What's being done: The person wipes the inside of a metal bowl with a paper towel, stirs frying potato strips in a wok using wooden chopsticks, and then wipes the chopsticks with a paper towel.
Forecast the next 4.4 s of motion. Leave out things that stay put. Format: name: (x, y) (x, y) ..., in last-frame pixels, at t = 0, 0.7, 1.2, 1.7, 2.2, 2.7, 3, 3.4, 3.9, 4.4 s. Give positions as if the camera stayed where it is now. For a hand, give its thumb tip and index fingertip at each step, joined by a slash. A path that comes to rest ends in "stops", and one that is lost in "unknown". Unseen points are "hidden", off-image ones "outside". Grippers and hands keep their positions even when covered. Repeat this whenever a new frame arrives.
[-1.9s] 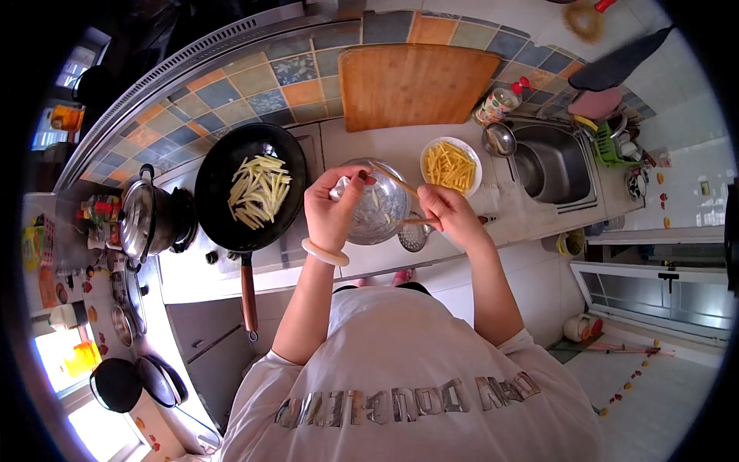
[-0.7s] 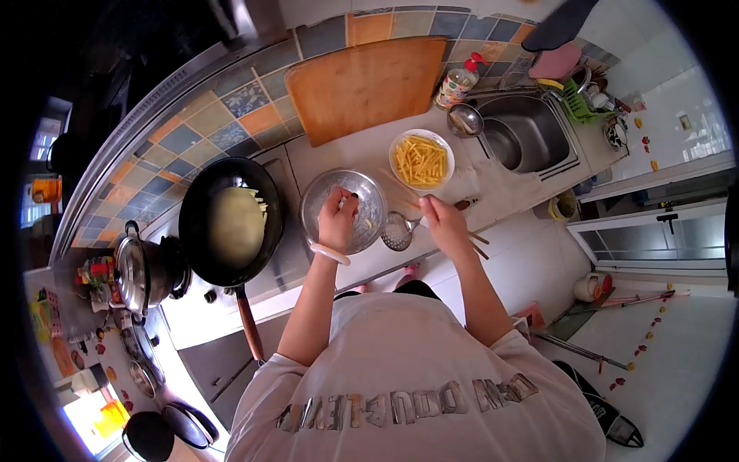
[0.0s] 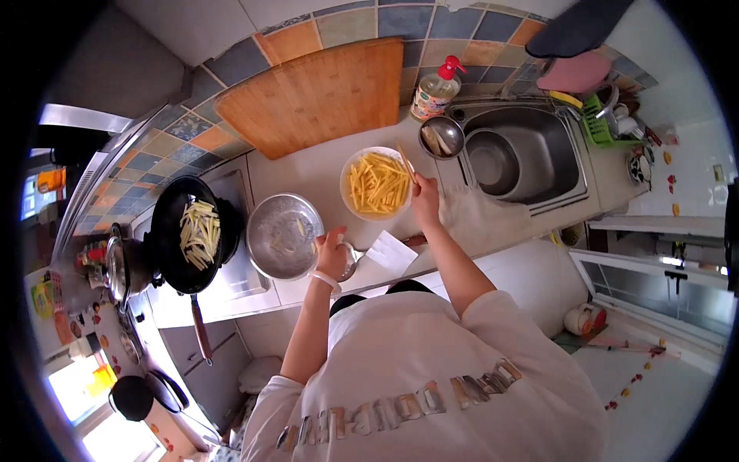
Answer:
large metal bowl: (285, 236) (285, 236) (285, 236) (285, 236) (287, 228) (413, 250) (508, 270) (579, 300) (602, 283) (631, 253)
pair of wooden chopsticks: (413, 179) (402, 181) (402, 189) stops
crumpled paper towel: (305, 253) (346, 257) (327, 261) (306, 264) (329, 269) (440, 232) (483, 287) (601, 285) (583, 288) (640, 229)
left hand: (342, 247)/(343, 229) (343, 256)/(347, 247) (307, 264)/(313, 254) (278, 282)/(283, 279) (289, 268)/(295, 257) (381, 301)/(385, 284) (467, 312)/(472, 294) (544, 328)/(546, 314) (574, 298)/(574, 291) (609, 259)/(608, 255)
right hand: (413, 184)/(414, 173) (397, 172)/(404, 166) (306, 268)/(294, 261) (305, 265)/(311, 256) (328, 268)/(336, 264) (440, 232)/(445, 228) (489, 285)/(489, 282) (598, 288)/(604, 287) (583, 291)/(584, 283) (635, 232)/(641, 228)

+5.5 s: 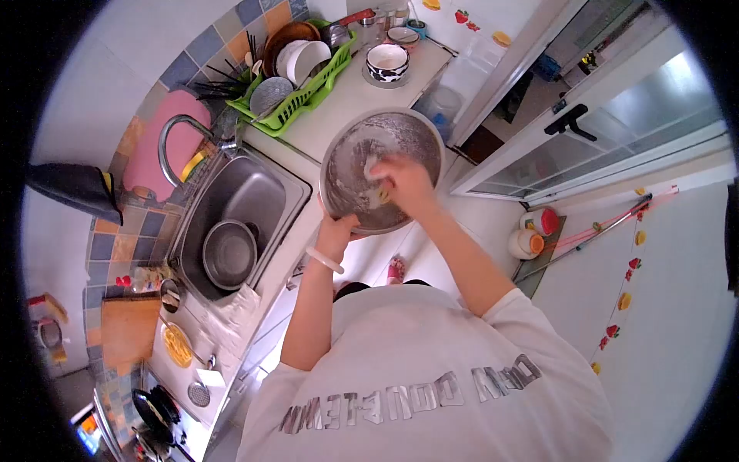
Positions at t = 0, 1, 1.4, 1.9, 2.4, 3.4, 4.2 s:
large metal bowl: (382, 171) (380, 115) (390, 107) (402, 132) (427, 132) (443, 143) (441, 137)
crumpled paper towel: (373, 169) (393, 106) (383, 122) (399, 148) hidden hidden hidden
left hand: (356, 215)/(351, 201) (350, 158)/(340, 138) (358, 140)/(354, 126) (376, 157)/(367, 136) (407, 168)/(394, 135) (405, 164)/(392, 139) (413, 120)/(393, 109)
right hand: (388, 180)/(378, 174) (399, 115)/(394, 104) (392, 129)/(388, 118) (442, 115)/(434, 123) (451, 113)/(440, 118) (472, 141)/(468, 142) (475, 139)/(469, 138)

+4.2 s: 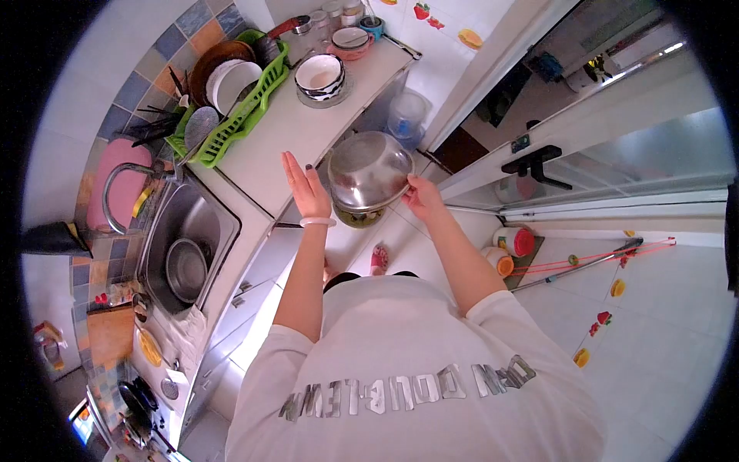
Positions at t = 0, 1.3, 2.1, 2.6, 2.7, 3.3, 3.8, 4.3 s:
large metal bowl: (369, 171) (268, 161) (279, 130) stops
left hand: (315, 169)/(295, 154) (245, 205)/(250, 199) (188, 203)/(207, 185) (153, 243)/(160, 218) (126, 277)/(126, 256) (187, 342)/(181, 330) (178, 426)/(171, 414) (191, 431)/(181, 429)
right hand: (409, 174)/(403, 173) (267, 198)/(263, 193) (213, 149)/(197, 163) (173, 259)/(160, 247) (180, 250)/(174, 240) (165, 366)/(161, 366) (173, 394)/(177, 391) (167, 356)/(166, 354)

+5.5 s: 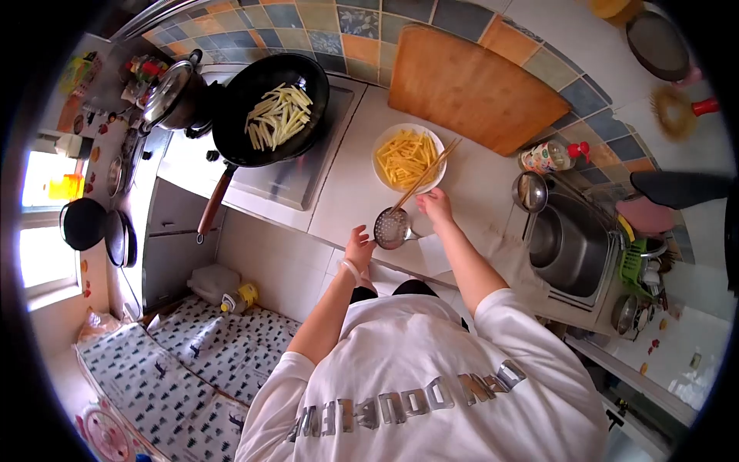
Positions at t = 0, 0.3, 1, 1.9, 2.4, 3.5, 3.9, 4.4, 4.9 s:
pair of wooden chopsticks: (427, 174) (408, 175) (411, 170) (347, 199) (285, 273) (254, 140) (248, 131) (241, 135) (216, 149)
white bowl of fries: (409, 158) (394, 146) stops
pale potato strips: (278, 117) (278, 117) (278, 117) (278, 117) (278, 117) (270, 116) (267, 114) (263, 123) (250, 120)
left hand: (374, 244)/(364, 226) (377, 245)/(372, 229) (384, 247)/(386, 237) (354, 231)/(360, 215) (287, 237)/(298, 238) (198, 193)/(207, 184) (202, 189)/(210, 180) (206, 185)/(212, 175) (228, 197)/(227, 186)
right hand: (422, 196)/(422, 189) (409, 194)/(410, 186) (397, 206)/(421, 199) (397, 242)/(392, 238) (314, 309)/(309, 282) (279, 138)/(281, 140) (270, 131)/(272, 132) (268, 135)/(270, 136) (245, 150)/(248, 150)

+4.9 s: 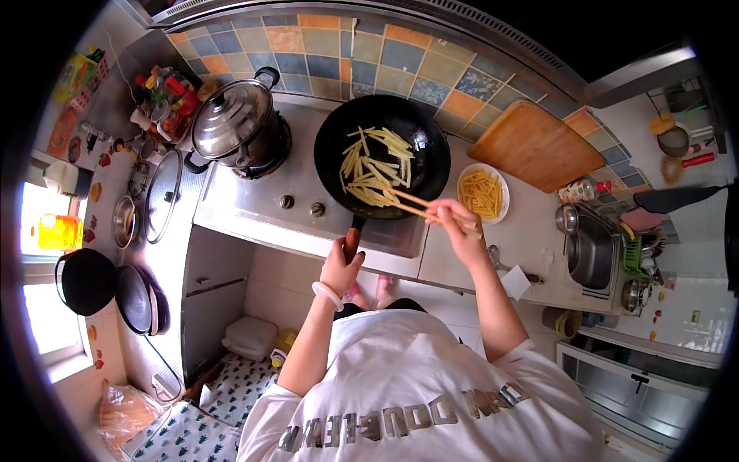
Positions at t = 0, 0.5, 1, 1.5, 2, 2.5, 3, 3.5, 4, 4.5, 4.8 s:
pair of wooden chopsticks: (425, 209) (408, 200) (424, 192) (410, 193) (419, 191) (424, 198) (446, 187) (431, 188) (425, 182) (417, 185) (425, 186)
pale potato strips: (376, 167) (389, 150) (389, 149) (385, 152) (358, 166) (367, 166) (375, 163) (366, 165) (382, 159) stops
right hand: (439, 210)/(430, 209) (409, 214)/(408, 207) (435, 185)/(430, 171) (405, 192)/(406, 184) (437, 183)/(422, 183) (440, 198)/(431, 196) (461, 187)/(456, 185) (443, 185)/(436, 184) (430, 180)/(424, 179) (422, 179)/(416, 181) (428, 182)/(422, 184)

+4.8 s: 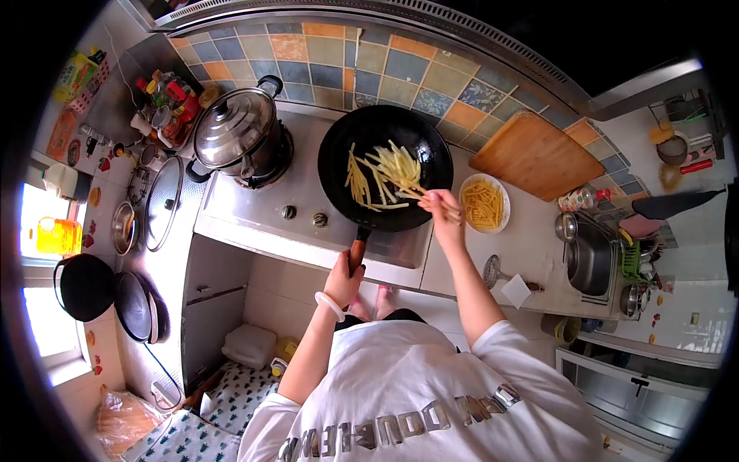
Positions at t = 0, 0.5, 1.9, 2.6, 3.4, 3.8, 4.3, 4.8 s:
pair of wooden chopsticks: (430, 199) (420, 197) (435, 209) (406, 197) (421, 201) (412, 197) (431, 209) (428, 214)
right hand: (432, 195)/(426, 196) (431, 194)/(424, 195) (445, 198)/(438, 203) (419, 196)/(413, 196) (435, 192)/(429, 196) (420, 194)/(418, 196) (448, 201)/(440, 204) (437, 204)/(432, 212)

